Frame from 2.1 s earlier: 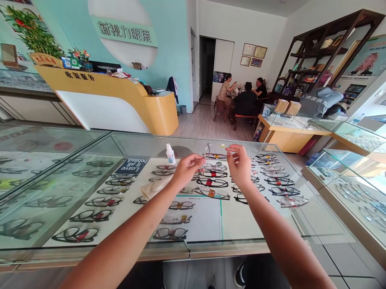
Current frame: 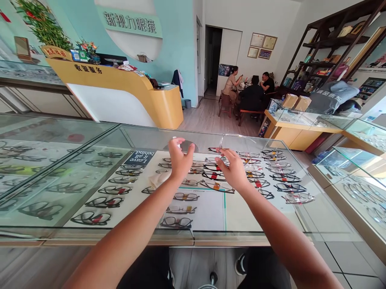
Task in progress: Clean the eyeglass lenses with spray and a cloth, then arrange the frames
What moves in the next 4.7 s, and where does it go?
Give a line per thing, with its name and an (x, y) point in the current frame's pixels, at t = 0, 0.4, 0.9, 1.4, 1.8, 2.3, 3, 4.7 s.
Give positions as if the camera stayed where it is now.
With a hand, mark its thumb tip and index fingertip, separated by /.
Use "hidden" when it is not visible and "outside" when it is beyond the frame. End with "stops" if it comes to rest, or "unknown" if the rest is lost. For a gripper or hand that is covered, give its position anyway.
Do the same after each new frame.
clear-framed eyeglasses with yellow tag: (228, 149) (228, 149) (229, 145) (217, 151) (213, 152) (221, 148) (223, 149) (224, 150)
small white spray bottle: (177, 147) (178, 147) (190, 147) (198, 153) (201, 156) (206, 157) (188, 146) (178, 147)
beige cleaning cloth: (159, 181) (159, 181) (159, 181) (159, 181) (159, 181) (159, 181) (159, 181) (178, 169)
left hand: (193, 145)/(184, 141) (186, 150)/(179, 143) (187, 136)/(192, 149) (195, 138)/(201, 156) (202, 146)/(205, 156) (207, 149)/(208, 160) (192, 143)/(192, 147) (194, 155)/(186, 154)
right hand: (216, 158)/(213, 151) (216, 157)/(213, 152) (223, 152)/(216, 150) (216, 159)/(207, 159) (212, 162)/(204, 166) (222, 152)/(212, 153) (223, 151)/(214, 151) (224, 150)/(216, 152)

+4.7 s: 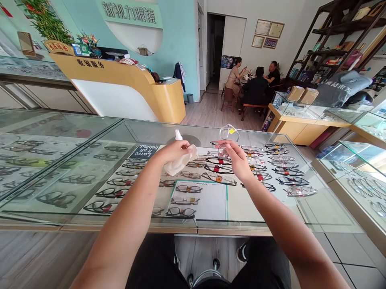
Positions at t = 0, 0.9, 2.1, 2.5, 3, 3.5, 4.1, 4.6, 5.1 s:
clear-framed eyeglasses with yellow tag: (226, 143) (217, 147) (213, 149) (214, 150) (214, 148) (212, 147) stops
beige cleaning cloth: (181, 161) (201, 151) (204, 153) (207, 152) (207, 152) (205, 149) (205, 154) stops
left hand: (196, 148)/(188, 147) (205, 139)/(203, 141) (213, 147)/(212, 148) (215, 148)/(217, 147) (215, 150)/(212, 152) (216, 147)/(215, 149) (210, 146)/(211, 148) (215, 149)/(214, 148) (209, 140)/(207, 151)
right hand: (226, 143)/(218, 145) (219, 149)/(212, 155) (215, 151)/(210, 160) (214, 152)/(211, 162) (214, 153)/(211, 163) (213, 153)/(210, 165) (217, 151)/(212, 163) (216, 151)/(213, 163) (214, 153)/(208, 165)

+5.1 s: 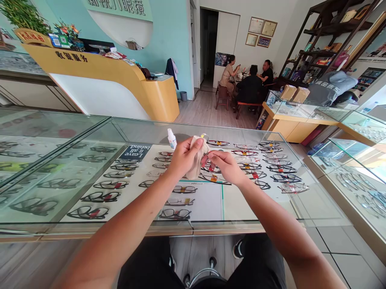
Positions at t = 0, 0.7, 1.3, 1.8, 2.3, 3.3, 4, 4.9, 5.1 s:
clear-framed eyeglasses with yellow tag: (206, 150) (208, 150) (206, 153) (217, 140) (216, 140) (215, 141) (218, 142) (215, 142) (218, 143)
beige cleaning cloth: (197, 158) (196, 159) (195, 159) (199, 157) (206, 164) stops
right hand: (208, 153)/(202, 165) (212, 151)/(207, 163) (208, 153)/(203, 165) (221, 143)/(216, 154) (219, 144)/(210, 149) (217, 145)/(206, 147) (219, 145)/(210, 148) (211, 152)/(208, 161) (216, 148)/(211, 154)

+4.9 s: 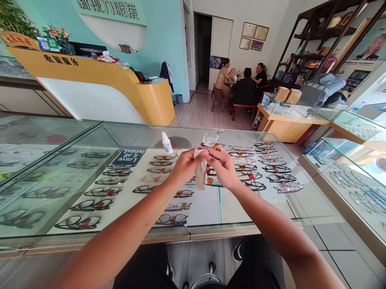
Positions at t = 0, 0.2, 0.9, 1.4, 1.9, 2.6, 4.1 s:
clear-framed eyeglasses with yellow tag: (210, 145) (213, 146) (212, 146) (215, 147) (214, 147) (217, 143) (207, 152)
left hand: (208, 153)/(209, 154) (209, 153)/(214, 152) (212, 158)/(213, 154) (212, 163)/(215, 157) (210, 153)/(213, 157) (201, 145)/(203, 155) (207, 158)/(200, 138)
right hand: (206, 155)/(203, 164) (211, 150)/(206, 157) (210, 152)/(207, 162) (214, 150)/(211, 158) (212, 148)/(211, 159) (218, 143)/(215, 156) (214, 153)/(212, 161)

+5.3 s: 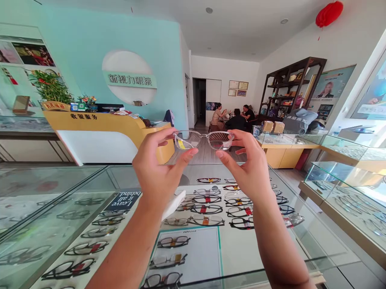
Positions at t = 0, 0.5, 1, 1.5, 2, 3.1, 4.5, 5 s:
clear-framed eyeglasses with yellow tag: (204, 140) (205, 143) (204, 144) (206, 141) (206, 140) (208, 142) stops
left hand: (197, 150)/(176, 128) (200, 152)/(179, 132) (197, 154)/(178, 138) (199, 150)/(182, 132) (198, 150)/(182, 129) (203, 153)/(185, 131) (204, 153)/(188, 132) (205, 152)/(188, 135)
right hand: (219, 152)/(225, 133) (217, 154)/(224, 133) (216, 154)/(222, 138) (218, 152)/(224, 133) (218, 151)/(227, 133) (220, 151)/(227, 139) (224, 153)/(235, 138) (223, 152)/(231, 141)

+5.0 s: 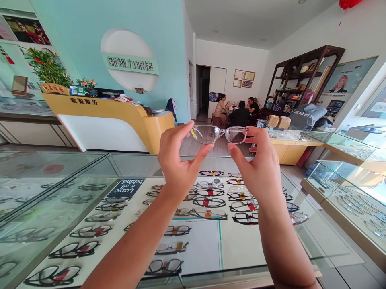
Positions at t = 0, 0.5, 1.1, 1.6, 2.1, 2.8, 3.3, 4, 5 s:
left hand: (213, 144)/(195, 123) (211, 144)/(196, 123) (211, 144)/(195, 122) (211, 147)/(196, 123) (210, 144)/(192, 120) (213, 146)/(197, 126) (215, 147)/(198, 126) (206, 140)/(191, 120) (210, 142)/(195, 122)
right hand: (232, 146)/(242, 133) (234, 145)/(246, 130) (231, 145)/(242, 133) (229, 146)/(240, 136) (231, 146)/(245, 132) (232, 147)/(245, 134) (232, 146)/(244, 134) (234, 145)/(243, 130) (247, 132)/(243, 130)

